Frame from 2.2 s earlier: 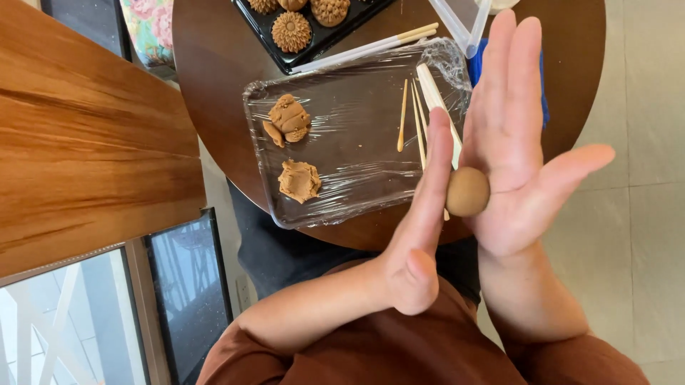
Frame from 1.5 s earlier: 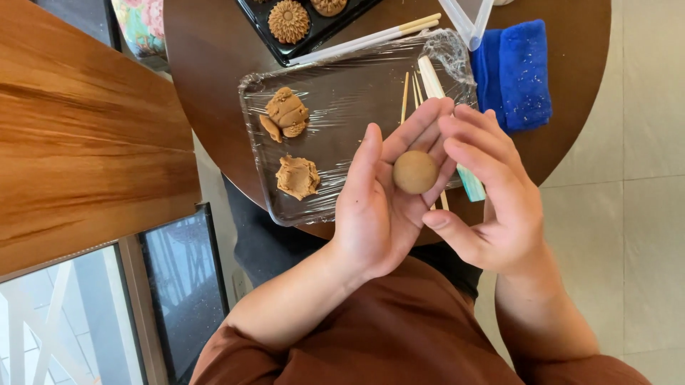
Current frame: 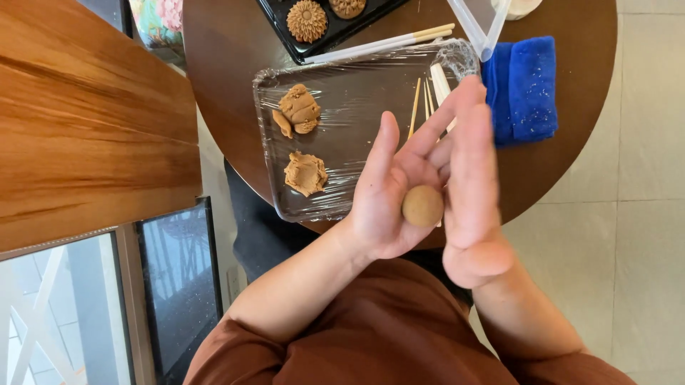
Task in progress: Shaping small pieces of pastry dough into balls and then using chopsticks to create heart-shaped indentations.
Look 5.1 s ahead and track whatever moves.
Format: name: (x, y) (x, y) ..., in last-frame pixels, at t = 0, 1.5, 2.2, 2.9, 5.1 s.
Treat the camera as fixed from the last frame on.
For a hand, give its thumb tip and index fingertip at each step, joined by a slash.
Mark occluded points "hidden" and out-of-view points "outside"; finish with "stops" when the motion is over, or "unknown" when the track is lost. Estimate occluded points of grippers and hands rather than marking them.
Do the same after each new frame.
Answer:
brown dough ball: (423, 206) (377, 150) (380, 149) (378, 150) hidden
left hand: (388, 116)/(467, 94) (385, 168)/(377, 128) (388, 166)/(381, 126) (377, 171)/(377, 120) (408, 153)/(506, 92)
right hand: (520, 238)/(509, 103) (433, 174)/(430, 122) (443, 186)/(443, 151) (405, 158)/(397, 131) (453, 297)/(511, 183)

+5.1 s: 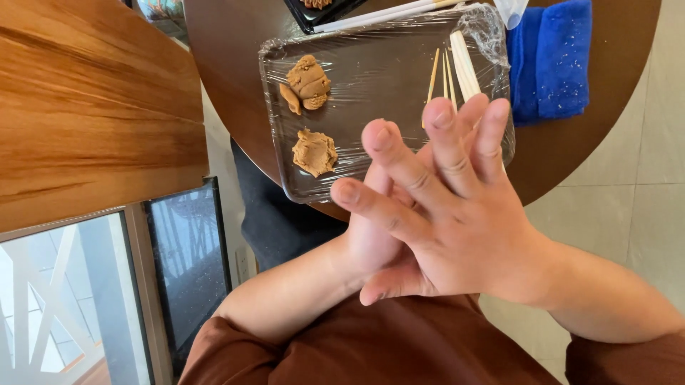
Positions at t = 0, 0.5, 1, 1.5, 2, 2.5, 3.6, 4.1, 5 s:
brown dough ball: hidden hidden hidden (423, 189) (419, 197) hidden (423, 190) (448, 201) (427, 204)
left hand: (428, 129)/(548, 56) (375, 174)/(432, 117) (367, 248)/(400, 163) (366, 107)/(445, 66) (387, 100)/(471, 82) (346, 270)/(342, 177) (401, 95)/(471, 71) (364, 133)/(437, 49) (387, 104)/(477, 86)
right hand: (471, 284)/(543, 163) (406, 340)/(390, 185) outside/(433, 214) (407, 219)/(439, 146) (400, 271)/(435, 147) (405, 310)/(388, 146) (427, 249)/(458, 139) (567, 278)/(546, 85) (413, 238)/(429, 162)

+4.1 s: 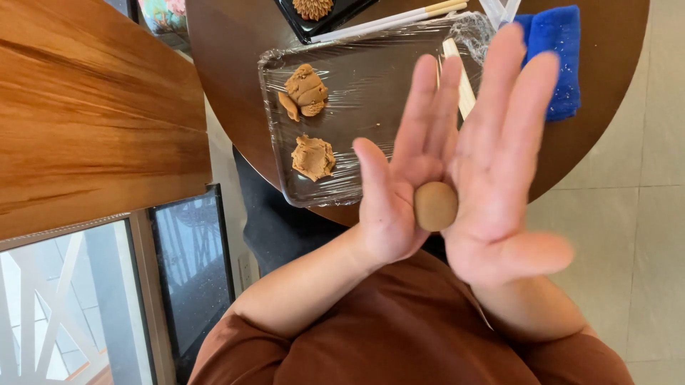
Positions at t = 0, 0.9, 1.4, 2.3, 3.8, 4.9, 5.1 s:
brown dough ball: (435, 205) (418, 209) (409, 208) (392, 207) (375, 152) (396, 159) (424, 177)
thick wooden stick with green end: (463, 91) (463, 91) (463, 91) (463, 91) (467, 99) (484, 107) (484, 107)
left hand: (353, 141)/(422, 60) (377, 113)/(464, 95) (348, 275)/(339, 183) (353, 122)/(427, 118) (355, 126)/(388, 110) (371, 138)/(401, 112) (396, 151)/(428, 125)
right hand: (548, 277)/(518, 94) (406, 242)/(418, 168) (384, 312)/(383, 161) (387, 229)/(378, 189) (475, 121)/(492, 112) (462, 149)/(484, 111) (404, 196)/(427, 150)

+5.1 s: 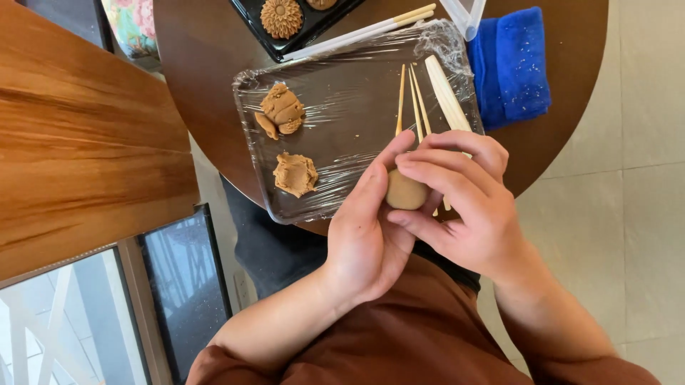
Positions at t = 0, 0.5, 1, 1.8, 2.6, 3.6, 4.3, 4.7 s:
brown dough ball: (406, 188) (401, 208) (398, 219) (394, 201) (394, 223) (400, 237) (380, 239) (364, 226)
thick wooden stick with green end: (453, 109) (453, 109) (453, 109) (453, 109) (453, 109) (453, 109) (466, 132) (493, 132)
left hand: (376, 164)/(407, 135) (357, 148)/(417, 111) (342, 227)/(379, 104) (322, 173)/(372, 101) (347, 233)/(346, 114) (394, 314)/(409, 200) (363, 232)/(389, 183) (347, 230)/(366, 188)
right hand: (387, 209)/(406, 162) (400, 270)/(442, 137) (434, 314)/(427, 156) (406, 228)/(421, 183) (461, 236)/(452, 118) (411, 254)/(403, 198) (476, 139)/(504, 102) (498, 169)/(493, 158)

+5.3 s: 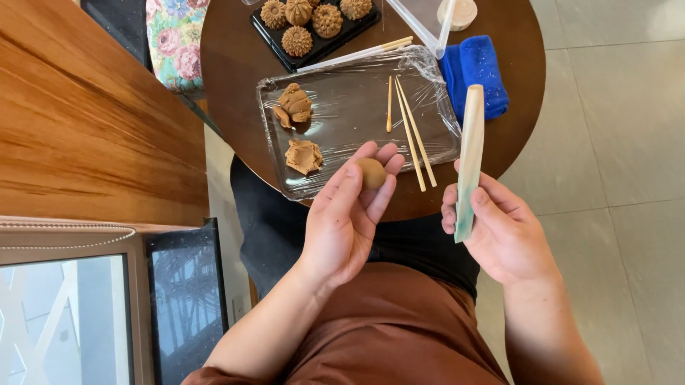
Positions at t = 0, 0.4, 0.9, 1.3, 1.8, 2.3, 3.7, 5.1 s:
brown dough ball: (369, 173) (373, 178) (383, 186) (387, 190) (381, 205) (392, 223) (369, 211) (385, 227)
thick wooden stick with green end: (470, 164) (494, 186) (503, 242) (492, 241) (472, 250) (473, 175) (481, 124) (444, 102)
left hand: (355, 170)/(373, 146) (354, 175)/(381, 150) (362, 185)/(388, 161) (370, 191)/(393, 164) (382, 229)/(387, 180) (404, 254)/(396, 179) (348, 210)/(384, 177) (365, 225)/(387, 176)
right hand: (477, 194)/(454, 167) (475, 232)/(455, 199) (428, 227)/(452, 201) (420, 225)/(442, 203) (410, 236)/(431, 216) (422, 240)/(450, 203) (484, 145)/(480, 121) (381, 255)/(390, 195)

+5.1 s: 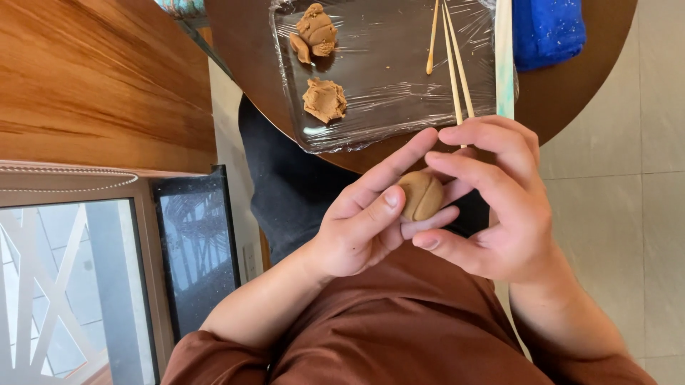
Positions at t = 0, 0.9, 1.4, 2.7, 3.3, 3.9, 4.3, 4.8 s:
brown dough ball: (421, 196) (424, 189) (397, 139) (396, 122) (388, 124) (377, 133) (384, 133) (386, 137)
left hand: (399, 194)/(427, 133) (394, 178)/(426, 130) (379, 140)/(398, 115) (391, 144)/(392, 94) (383, 148)/(380, 96) (368, 129)/(380, 105) (368, 130)/(384, 108) (370, 132)/(388, 111)
right hand: (417, 231)/(434, 159) (405, 208)/(429, 160) (452, 168)/(461, 131) (484, 93)/(446, 87) (470, 83)/(463, 99) (486, 63)/(468, 60) (456, 42)/(448, 39) (444, 51)/(428, 57)

